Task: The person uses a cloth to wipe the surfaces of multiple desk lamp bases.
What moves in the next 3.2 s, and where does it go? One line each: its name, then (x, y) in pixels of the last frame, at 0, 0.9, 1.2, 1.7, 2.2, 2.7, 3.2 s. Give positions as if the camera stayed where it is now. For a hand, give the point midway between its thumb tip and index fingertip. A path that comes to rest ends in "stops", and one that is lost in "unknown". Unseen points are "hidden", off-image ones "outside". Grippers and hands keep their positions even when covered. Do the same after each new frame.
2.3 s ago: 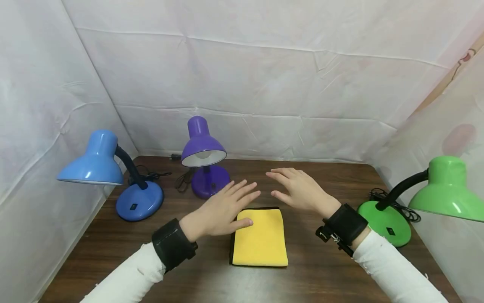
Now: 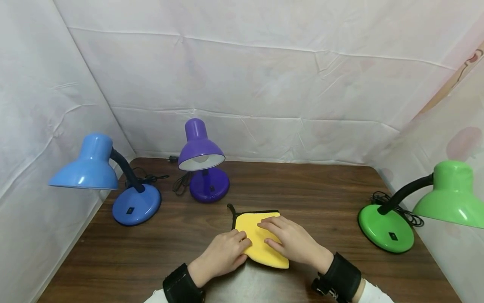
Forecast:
yellow cloth with black trim: (260, 237) (257, 229) (257, 227) (256, 225) (257, 221) (270, 218) (289, 208)
left hand: (247, 253) (246, 239) (247, 239) (245, 237) (233, 224) (215, 204) (199, 181)
right hand: (261, 236) (255, 244) (257, 242) (257, 238) (263, 226) (278, 215) (300, 204)

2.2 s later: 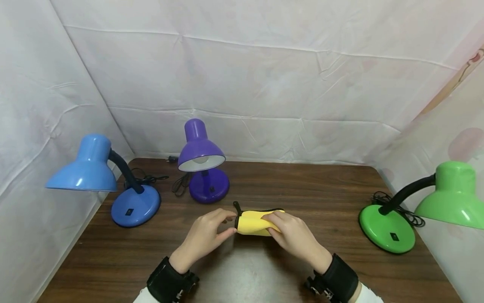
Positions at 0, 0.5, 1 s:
yellow cloth with black trim: (258, 223) (271, 220) (291, 210)
left hand: (234, 226) (216, 205) (199, 182)
right hand: (264, 227) (279, 216) (301, 205)

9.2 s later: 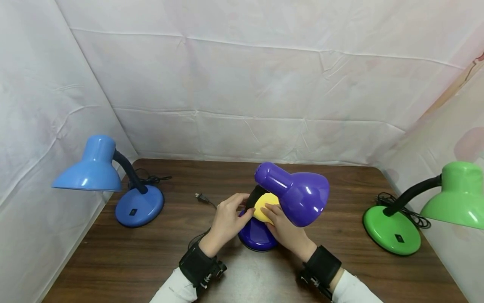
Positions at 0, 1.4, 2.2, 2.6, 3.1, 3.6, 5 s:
yellow cloth with black trim: (267, 206) (272, 217) (271, 217) (266, 209) (265, 205) (267, 208) (270, 216)
right hand: (263, 218) (272, 238) (270, 237) (270, 222) (267, 209) (270, 221) (272, 235)

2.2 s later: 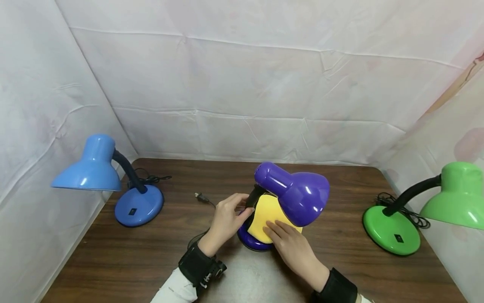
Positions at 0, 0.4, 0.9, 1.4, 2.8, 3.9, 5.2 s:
yellow cloth with black trim: (271, 216) (266, 209) (264, 204) (266, 207) (270, 215) (266, 206) (272, 221)
right hand: (270, 237) (269, 222) (267, 208) (270, 220) (271, 234) (268, 215) (273, 241)

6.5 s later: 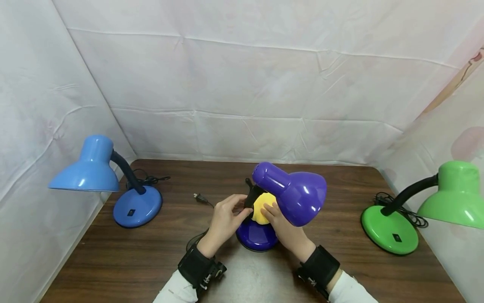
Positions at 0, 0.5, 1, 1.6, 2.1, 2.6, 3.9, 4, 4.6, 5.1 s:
yellow cloth with black trim: (264, 206) (267, 214) (274, 231) (270, 222) (266, 211) (264, 207) (270, 223) (271, 226) (270, 224) (266, 212)
right hand: (267, 215) (269, 233) (267, 250) (267, 242) (266, 227) (265, 215) (267, 243) (267, 247) (268, 245) (267, 230)

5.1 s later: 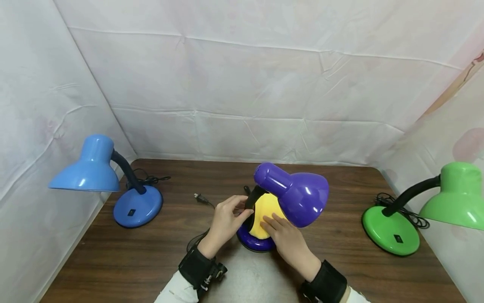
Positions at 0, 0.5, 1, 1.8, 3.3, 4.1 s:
yellow cloth with black trim: (267, 212) (264, 207) (265, 207) (271, 223) (266, 211) (264, 206)
right hand: (268, 230) (267, 215) (266, 216) (269, 243) (267, 226) (266, 213)

